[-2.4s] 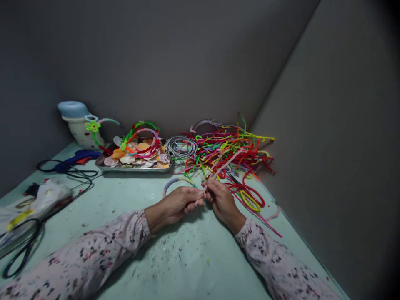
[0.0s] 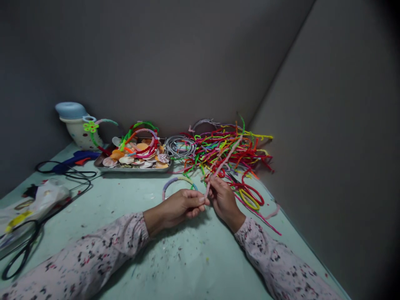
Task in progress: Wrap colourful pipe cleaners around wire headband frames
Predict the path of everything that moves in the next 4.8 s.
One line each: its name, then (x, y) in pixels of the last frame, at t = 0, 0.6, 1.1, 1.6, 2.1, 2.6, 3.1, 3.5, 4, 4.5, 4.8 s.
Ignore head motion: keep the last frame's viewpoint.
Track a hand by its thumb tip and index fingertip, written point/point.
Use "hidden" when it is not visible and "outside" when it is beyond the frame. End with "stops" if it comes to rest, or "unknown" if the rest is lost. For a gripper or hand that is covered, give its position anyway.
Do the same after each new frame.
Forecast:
light pink pipe cleaner: (223, 164) (226, 162) (221, 164) (227, 167) (225, 169) (225, 174) (227, 176) (227, 175) (230, 181) (210, 168) (218, 166)
left hand: (208, 199)/(209, 204) (205, 194)/(206, 197) (206, 197)/(204, 201) (205, 197)/(202, 200) (203, 195)/(202, 200) (204, 195)/(207, 200) (203, 191)/(206, 197) (203, 192)/(204, 196) (207, 202)/(208, 207) (203, 194)/(203, 200) (198, 186)/(199, 190)
right hand: (210, 177)/(206, 181) (210, 177)/(205, 183) (208, 178)/(204, 183) (217, 173)/(215, 175) (222, 168)/(221, 173) (233, 164)/(231, 166) (255, 152)/(250, 159) (254, 153)/(251, 158) (254, 152)/(252, 158) (210, 176)/(205, 179) (212, 175)/(208, 179)

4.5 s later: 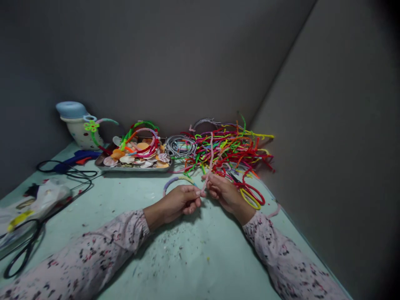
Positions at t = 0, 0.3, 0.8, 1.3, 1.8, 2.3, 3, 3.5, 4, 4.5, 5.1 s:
light pink pipe cleaner: (211, 167) (219, 165) (220, 166) (221, 170) (230, 189) (235, 198) (234, 196) (235, 197) (236, 183) stops
wire headband with pastel purple, green and blue wrapping: (179, 178) (179, 178) (179, 178) (179, 178) (179, 178) (179, 178) (179, 178) (179, 178) (179, 178) (182, 177) (185, 172)
left hand: (204, 193)/(204, 199) (199, 186)/(200, 189) (200, 190)/(198, 195) (194, 183)/(191, 190) (196, 185)/(193, 193) (194, 186)/(193, 195) (196, 186)/(192, 196) (195, 186)/(192, 197) (202, 206)/(197, 201) (198, 202)/(195, 202) (198, 192)/(196, 195)
right hand: (210, 175)/(206, 178) (212, 175)/(209, 179) (212, 175)/(209, 178) (210, 184)/(209, 185) (200, 190)/(200, 183) (200, 191)/(199, 192) (200, 190)/(200, 193) (202, 188)/(202, 191) (205, 180)/(205, 182) (205, 182)/(205, 183) (205, 186)/(205, 188)

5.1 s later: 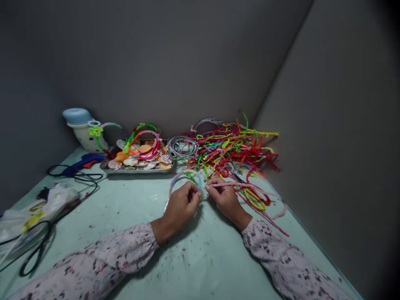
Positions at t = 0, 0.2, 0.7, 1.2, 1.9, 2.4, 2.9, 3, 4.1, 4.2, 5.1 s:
light pink pipe cleaner: (240, 185) (237, 187) (239, 191) (247, 198) (241, 203) (238, 205) stops
left hand: (200, 193)/(198, 196) (199, 194)/(199, 194) (201, 193)/(198, 186) (202, 193)/(202, 192) (203, 194)/(204, 192) (203, 193)/(203, 189) stops

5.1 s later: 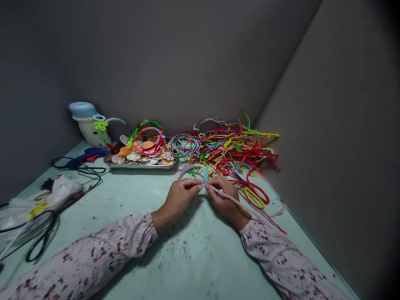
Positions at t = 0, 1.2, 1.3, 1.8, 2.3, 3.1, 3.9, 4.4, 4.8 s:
light pink pipe cleaner: (239, 204) (239, 205) (239, 206) (240, 207) (240, 208) (243, 201) (246, 201) (251, 206) (267, 192)

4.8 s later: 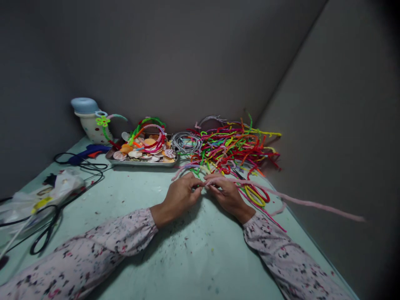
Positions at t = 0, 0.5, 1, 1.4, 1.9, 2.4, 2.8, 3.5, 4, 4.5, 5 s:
light pink pipe cleaner: (269, 191) (255, 168) (257, 162) (261, 163) (257, 156) (238, 144) (243, 140) (209, 132) (191, 154) (184, 159) (184, 157)

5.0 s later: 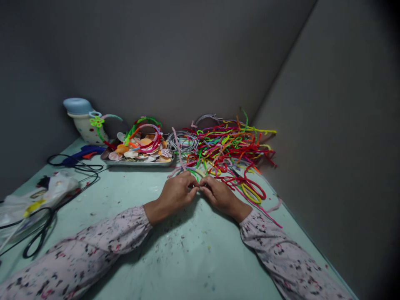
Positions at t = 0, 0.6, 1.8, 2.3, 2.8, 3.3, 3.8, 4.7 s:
light pink pipe cleaner: (181, 157) (180, 157) (179, 153) (182, 154) (190, 154) (183, 159) stops
wire headband with pastel purple, green and blue wrapping: (187, 170) (187, 170) (188, 169) (192, 165) (197, 159) (189, 165) (190, 164) (190, 168)
left hand: (197, 188)/(198, 189) (197, 189)/(198, 190) (198, 184)/(200, 185) (198, 183)/(199, 178) (190, 171)/(187, 166) (199, 181)/(201, 182) stops
right hand: (202, 189)/(199, 187) (202, 190)/(199, 189) (205, 186)/(200, 184) (205, 184)/(202, 185) (211, 177)/(208, 177) (204, 183)/(201, 179) (202, 183)/(196, 181) (203, 183)/(198, 178)

